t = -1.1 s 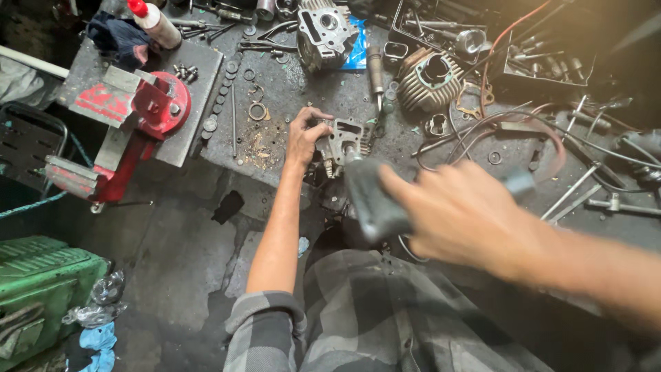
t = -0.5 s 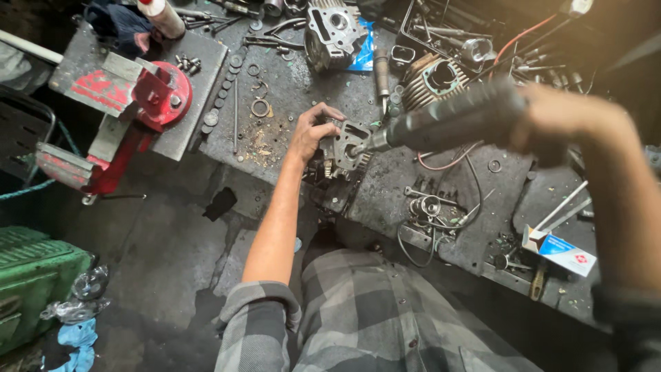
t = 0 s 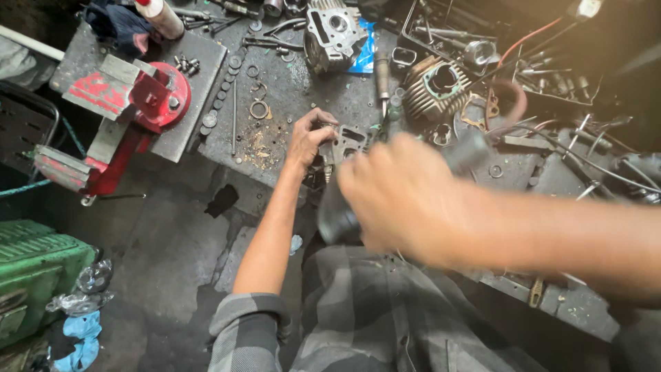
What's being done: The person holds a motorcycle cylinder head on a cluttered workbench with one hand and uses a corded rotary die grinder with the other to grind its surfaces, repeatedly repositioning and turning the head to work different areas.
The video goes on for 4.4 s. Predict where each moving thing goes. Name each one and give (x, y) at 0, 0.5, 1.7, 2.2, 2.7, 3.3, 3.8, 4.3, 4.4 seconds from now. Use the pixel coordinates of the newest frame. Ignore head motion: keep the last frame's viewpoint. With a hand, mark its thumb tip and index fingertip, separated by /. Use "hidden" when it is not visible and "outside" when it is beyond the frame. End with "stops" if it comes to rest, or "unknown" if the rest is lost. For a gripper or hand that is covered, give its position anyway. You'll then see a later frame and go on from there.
small silver finned cylinder head: (344, 146) (345, 152) (334, 153) (327, 146) (324, 151) (330, 143) (326, 149) stops
dark gray corded rotary grinder: (344, 207) (422, 221) (394, 228) (399, 105) (352, 205) (402, 93) (357, 216) (427, 141) (417, 118)
left hand: (330, 133)/(332, 126) (329, 136)/(330, 127) (319, 136)/(322, 127) (314, 123)/(318, 116) (310, 133)/(311, 124) (319, 120)/(322, 113) (312, 132)/(311, 123) (304, 135)/(304, 125) (312, 133)/(311, 124)
right hand: (386, 225)/(375, 176) (458, 269)/(452, 220) (431, 281)/(424, 222) (453, 111)/(448, 107) (386, 231)/(373, 194) (458, 103)/(449, 98) (393, 265)/(378, 195) (477, 175)/(461, 156) (473, 141)/(457, 128)

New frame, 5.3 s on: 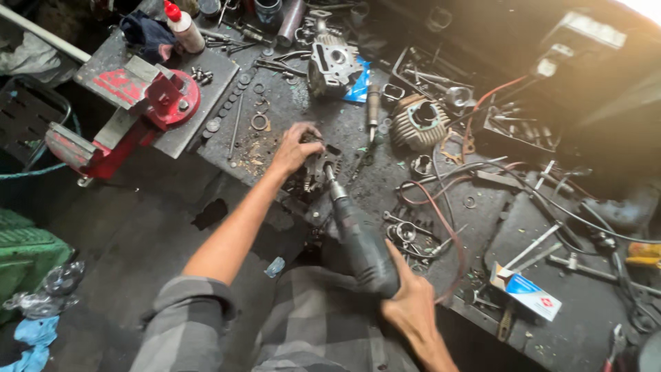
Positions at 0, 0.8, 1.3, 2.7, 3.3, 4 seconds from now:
small silver finned cylinder head: (322, 167) (342, 198) (352, 200) (337, 199) stops
dark gray corded rotary grinder: (360, 241) (457, 293) (441, 278) (477, 312) (468, 248) (471, 252)
left hand: (322, 151)/(317, 137) (322, 180)/(331, 178) (339, 180)/(344, 175) (324, 172)/(331, 172) (317, 170)/(324, 171) (332, 179)/(330, 170)
right hand: (388, 302)/(391, 246) (471, 366)/(475, 327) (496, 338)/(452, 248) outside/(460, 331) (431, 284)/(463, 250) (428, 296)/(466, 255)

